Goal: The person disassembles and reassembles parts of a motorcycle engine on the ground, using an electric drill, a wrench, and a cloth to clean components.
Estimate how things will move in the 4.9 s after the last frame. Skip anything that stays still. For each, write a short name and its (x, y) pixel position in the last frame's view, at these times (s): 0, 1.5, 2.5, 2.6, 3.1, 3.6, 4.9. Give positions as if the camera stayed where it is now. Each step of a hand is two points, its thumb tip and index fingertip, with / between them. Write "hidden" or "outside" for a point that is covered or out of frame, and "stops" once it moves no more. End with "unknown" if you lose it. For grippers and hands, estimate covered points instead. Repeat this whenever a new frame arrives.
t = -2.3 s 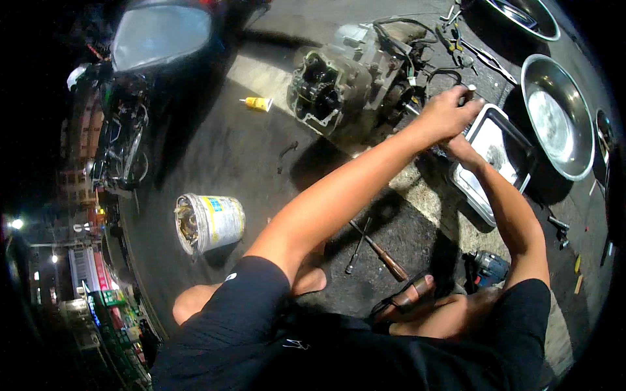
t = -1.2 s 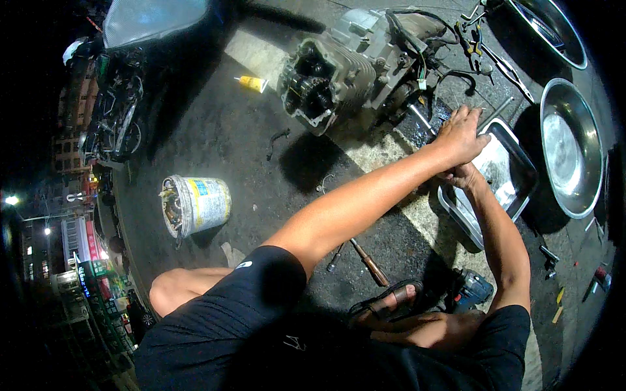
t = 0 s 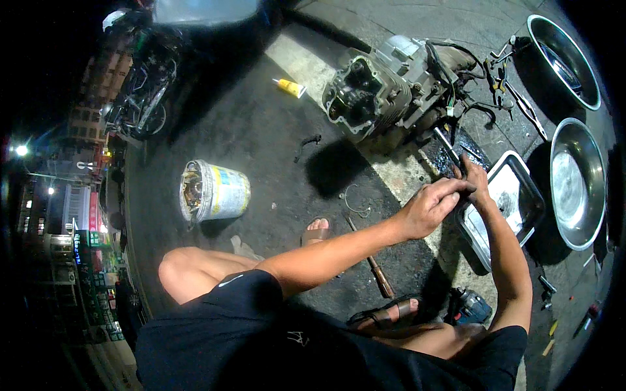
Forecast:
T-handle socket wrench: (451, 151) (455, 164) (461, 348) (458, 346) (471, 355) stops
cordless impact drill: (469, 307) (469, 307) (469, 307) (469, 307) (467, 302) (439, 295) (449, 245)
long socket extension bar: (350, 260) (350, 260) (352, 271) (353, 270) (417, 230) (404, 243) (395, 170)
left hand: (457, 197)/(471, 189) (437, 203)/(433, 202) (361, 252)/(364, 253) (360, 251)/(364, 252) (419, 197)/(429, 190) (429, 221)/(449, 218) (415, 166)/(436, 165)
right hand: (456, 166)/(461, 157) (465, 169)/(464, 156) (471, 346)/(487, 345) (470, 327)/(483, 326) (467, 309)/(479, 304) (436, 294)/(452, 283) (435, 233)/(444, 220)

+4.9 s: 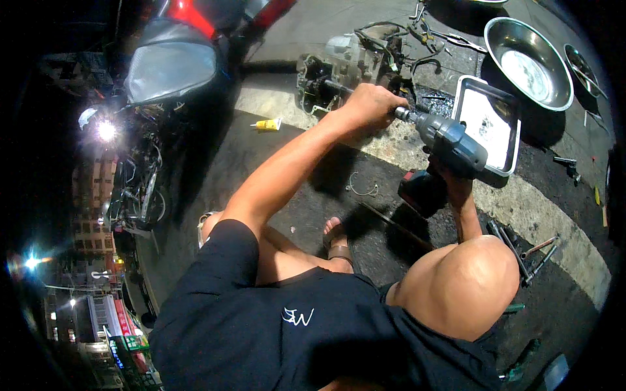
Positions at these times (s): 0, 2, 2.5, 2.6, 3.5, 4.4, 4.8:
cordless impact drill: (448, 152) (437, 150) (441, 147) (439, 143) (429, 144) (484, 196) (531, 226)
long socket extension bar: (364, 100) (356, 97) (353, 94) (352, 95) (356, 97) (421, 138) (480, 155)
left hand: (389, 118)/(404, 108) (305, 70)/(301, 65) (307, 70)/(302, 64) (304, 71)/(298, 66) (320, 87)/(324, 71) (387, 111)/(393, 115) (455, 128)/(464, 132)
right hand: (436, 161)/(437, 148) (428, 165)/(422, 159) (427, 163)/(426, 147) (427, 162)/(425, 146) (421, 152)/(407, 151) (480, 199)/(467, 197) (521, 238)/(518, 236)

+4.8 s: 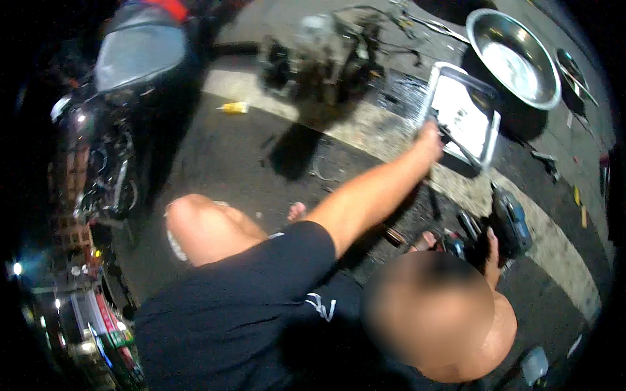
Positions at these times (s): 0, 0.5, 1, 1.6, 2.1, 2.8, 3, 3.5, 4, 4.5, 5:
cordless impact drill: (507, 223) (504, 240) stops
long socket extension bar: (458, 146) (446, 176) (447, 159) (441, 177) (387, 166) (348, 175) stops
left hand: (433, 116)/(442, 121) (454, 155)/(456, 165) (445, 161)/(443, 165) (433, 184)/(432, 179) (390, 175)/(389, 165) (298, 84)/(292, 77) (299, 86)/(288, 77) (301, 84)/(290, 74) (295, 85)/(288, 75) (293, 84)/(286, 76) (284, 63)/(275, 61)
right hand: (496, 234)/(493, 231) (495, 242)/(491, 240) (501, 246)/(497, 246) (464, 182)/(462, 182) (476, 140)/(479, 135) (315, 52)/(303, 46) (311, 52)/(297, 48) (311, 54)/(299, 49) (309, 52)/(299, 49) (304, 60)/(289, 62) (311, 60)/(293, 59)

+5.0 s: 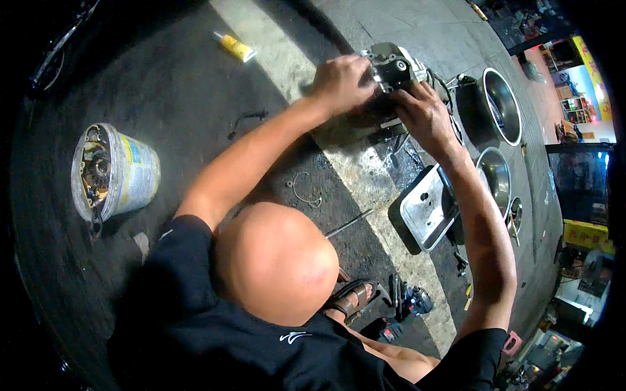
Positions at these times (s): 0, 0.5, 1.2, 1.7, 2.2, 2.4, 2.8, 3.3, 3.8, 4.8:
metal camshaft: (374, 74) (375, 75) (378, 75) (377, 75) (376, 74) (376, 75) (374, 74) (385, 89) stops
left hand: (375, 82)/(365, 68) (373, 81)/(365, 73) (375, 82)/(368, 73) (373, 81)/(366, 73) (374, 68)/(365, 58) (373, 61)/(368, 60) (367, 66)/(367, 56) (366, 77)/(388, 75) (372, 73)/(383, 71) (370, 84)/(388, 71)
right hand: (406, 110)/(395, 95) (401, 108)/(396, 94) (402, 111)/(398, 97) (397, 115)/(396, 90) (397, 119)/(393, 96) (400, 120)/(394, 96) (398, 121)/(392, 98) (400, 122)/(394, 99) (411, 114)/(404, 98) (407, 115)/(404, 99)

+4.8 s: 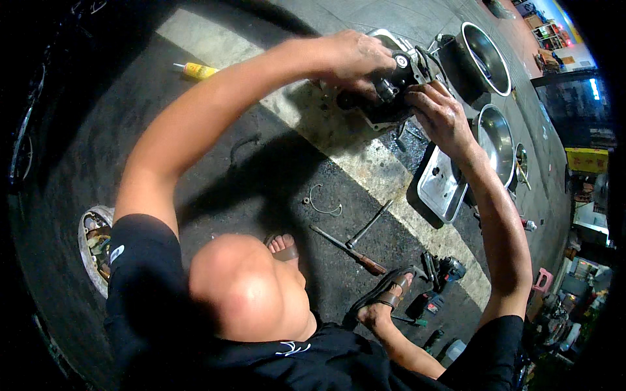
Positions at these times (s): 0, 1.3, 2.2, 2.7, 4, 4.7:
metal camshaft: (383, 88) (381, 89) (407, 184) (435, 192) (433, 186) (433, 186)
left hand: (368, 86)/(384, 68) (350, 75)/(380, 67) (379, 186)/(391, 159) (430, 196)/(429, 186) (363, 118)/(367, 100) (361, 114)/(369, 98)
right hand: (415, 113)/(410, 98) (409, 100)/(399, 88) (403, 104)/(397, 88) (401, 104)/(393, 89) (403, 103)/(396, 91) (398, 99)/(391, 93)

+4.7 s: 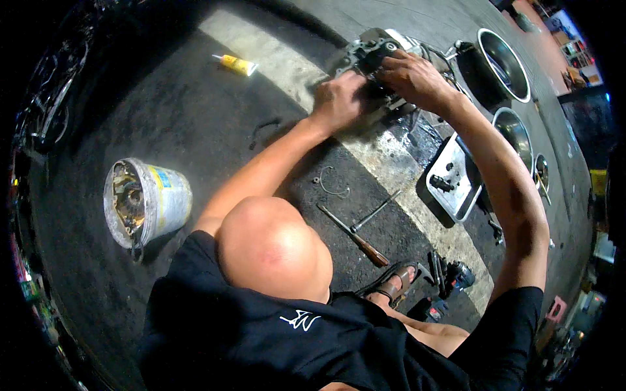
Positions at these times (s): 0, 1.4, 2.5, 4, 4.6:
round cam sprocket: (376, 88) (421, 194) (450, 202) stops
chrome long socket bar: hidden (436, 269) (436, 269) (411, 226) (385, 253)
left hand: (360, 96)/(368, 82) (423, 193)/(418, 186) (446, 198)/(451, 218) (410, 233)/(409, 223) (414, 235)/(410, 229)
right hand: (394, 84)/(388, 78) (541, 248)/(543, 238) (427, 230)/(441, 216) (480, 244)/(480, 245) (489, 247)/(491, 250)

